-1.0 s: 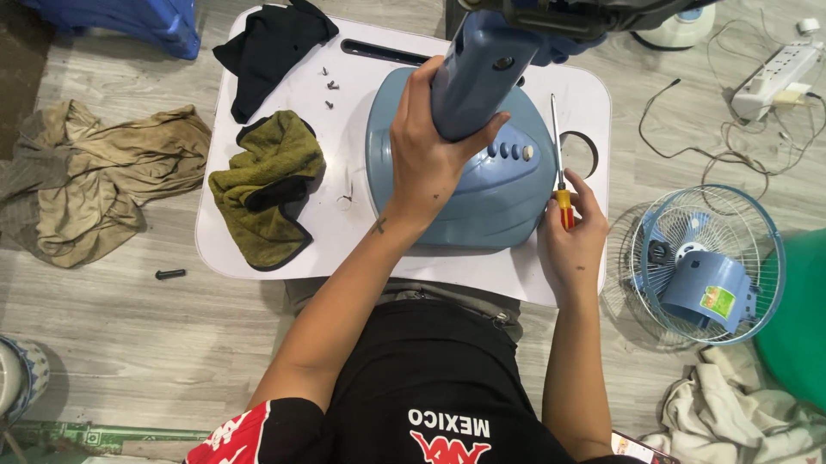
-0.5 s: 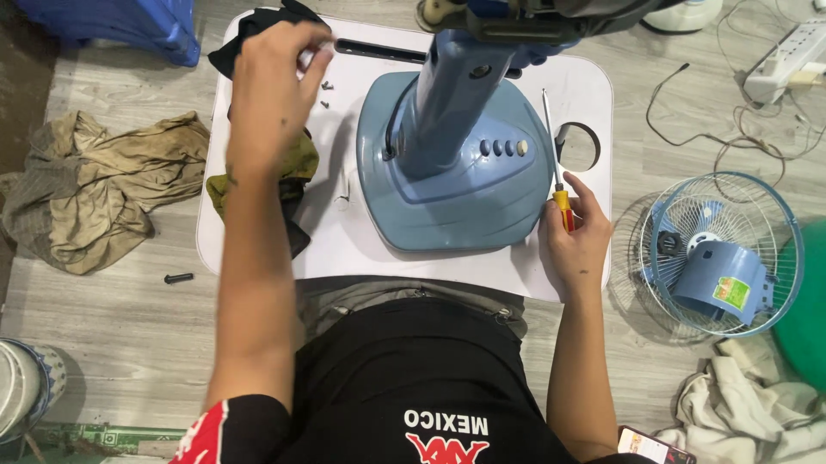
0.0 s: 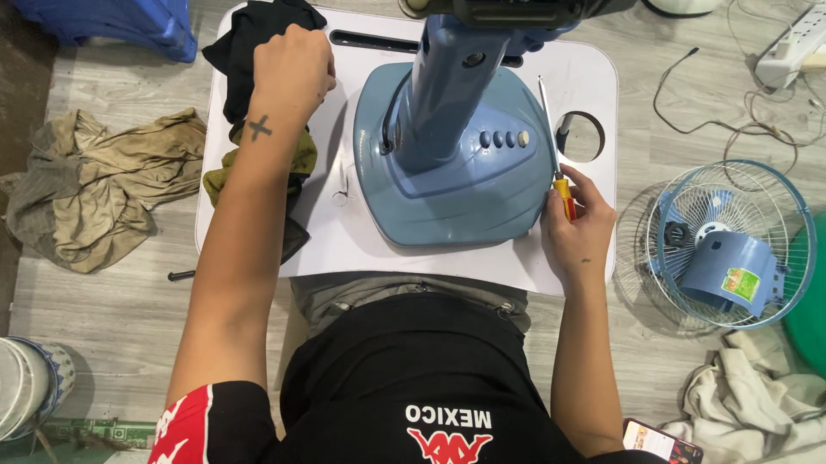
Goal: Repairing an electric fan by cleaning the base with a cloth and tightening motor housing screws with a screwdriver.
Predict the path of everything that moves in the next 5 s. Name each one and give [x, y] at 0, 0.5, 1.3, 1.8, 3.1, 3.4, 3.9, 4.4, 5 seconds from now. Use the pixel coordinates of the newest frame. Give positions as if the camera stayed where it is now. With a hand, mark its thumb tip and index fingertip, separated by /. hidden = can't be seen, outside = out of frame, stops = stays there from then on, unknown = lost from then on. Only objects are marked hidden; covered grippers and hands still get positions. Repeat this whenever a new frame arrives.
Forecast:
screwdriver with yellow and red handle: [556, 165] [556, 165] [556, 165] [566, 165] [478, 251] [493, 244] [560, 238] [596, 227] [599, 226]
small metal screw: [322, 80] [322, 80] hidden hidden [419, 168] [434, 139] [522, 108] [532, 83] [531, 77]
left hand: [321, 85]/[322, 71] [312, 72]/[317, 62] [317, 79]/[317, 75] [330, 67]/[326, 63] [420, 165]/[427, 151] [448, 152]/[439, 115] [503, 112]/[492, 47] [521, 118]/[496, 60] [541, 117]/[529, 89]
right hand: [553, 196]/[556, 167] [553, 195]/[558, 167] [552, 192]/[559, 167] [562, 195]/[566, 168] [482, 281]/[477, 247] [497, 283]/[496, 246] [553, 289]/[566, 244] [585, 279]/[607, 236] [584, 272]/[606, 228]

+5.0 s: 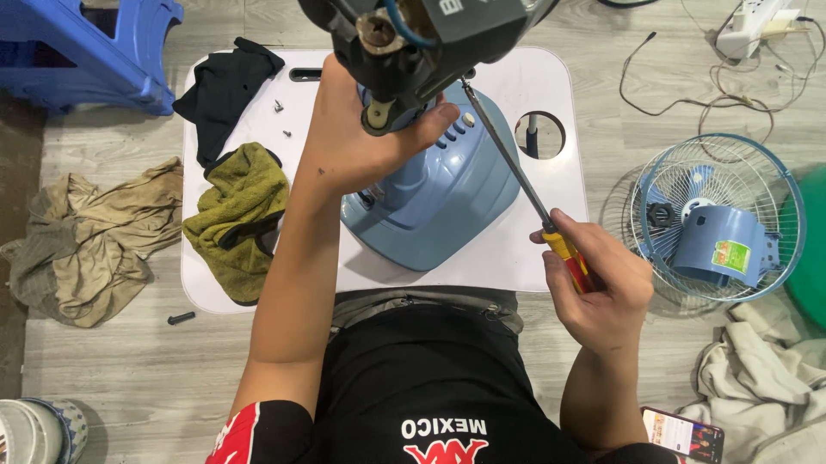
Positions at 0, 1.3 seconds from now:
screwdriver with yellow and red handle: [539, 211] [598, 234]
left hand: [456, 119]/[440, 95] [450, 92]/[417, 51]
right hand: [545, 259]/[553, 214] [641, 319]/[724, 357]

